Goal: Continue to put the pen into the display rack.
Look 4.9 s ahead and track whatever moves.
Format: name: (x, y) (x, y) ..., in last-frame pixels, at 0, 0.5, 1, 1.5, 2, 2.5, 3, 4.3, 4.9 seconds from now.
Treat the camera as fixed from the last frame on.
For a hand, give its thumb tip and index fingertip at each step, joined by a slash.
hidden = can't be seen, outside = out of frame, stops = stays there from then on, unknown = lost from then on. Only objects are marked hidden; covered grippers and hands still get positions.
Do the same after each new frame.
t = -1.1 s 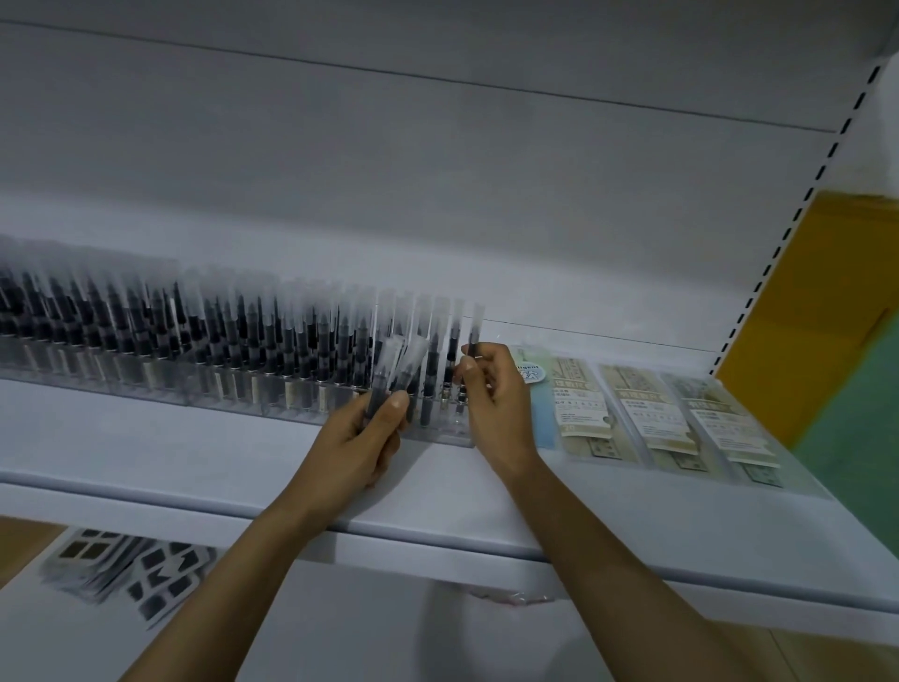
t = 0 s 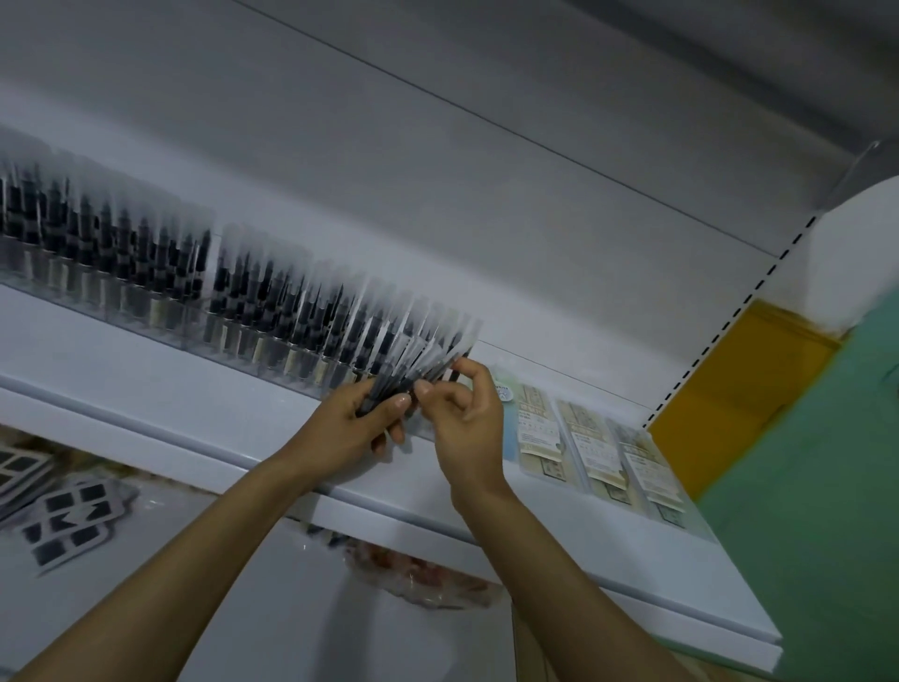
black pen with clear cap: (438, 367) (469, 360) (458, 358) (453, 361) (460, 361) hidden hidden hidden hidden
black pen with clear cap: hidden hidden hidden hidden hidden (440, 380) (526, 355) hidden hidden
left hand: (408, 393)/(417, 402) (400, 382)/(406, 397) (404, 384)/(415, 396) (401, 383)/(412, 398) (400, 383)/(411, 399) (402, 385)/(404, 424) (396, 380)/(410, 404) (395, 371)/(413, 406) (408, 391)/(417, 411)
right hand: (420, 381)/(442, 360) (470, 365)/(488, 348) (451, 364)/(466, 338) (446, 370)/(449, 354) (447, 370)/(452, 360) (447, 380)/(441, 380) (526, 351)/(551, 344) (469, 364)/(495, 356) (426, 361)/(424, 367)

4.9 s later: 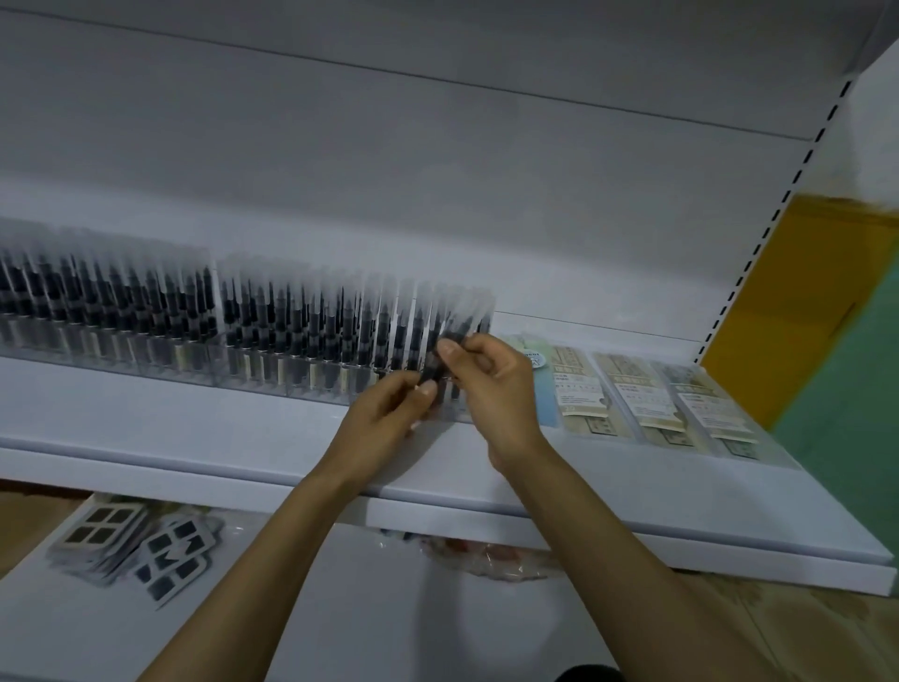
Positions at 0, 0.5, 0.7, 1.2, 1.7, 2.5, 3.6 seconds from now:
black pen with clear cap: hidden (500, 337) (525, 325) (513, 326) (477, 345) hidden hidden
black pen with clear cap: hidden (420, 372) (416, 369) (426, 371) (426, 369) (442, 376) (482, 344)
left hand: (428, 380)/(443, 398) (429, 400)/(438, 397) (428, 402)/(430, 408) (430, 400)/(439, 396) (432, 398)/(438, 396) (440, 405)/(445, 405) (438, 421)/(435, 381)
right hand: (439, 346)/(439, 352) (487, 341)/(497, 330) (515, 326)/(528, 321) (505, 333)/(510, 320) (463, 341)/(478, 340) (454, 360)/(458, 361) (483, 343)/(488, 326)

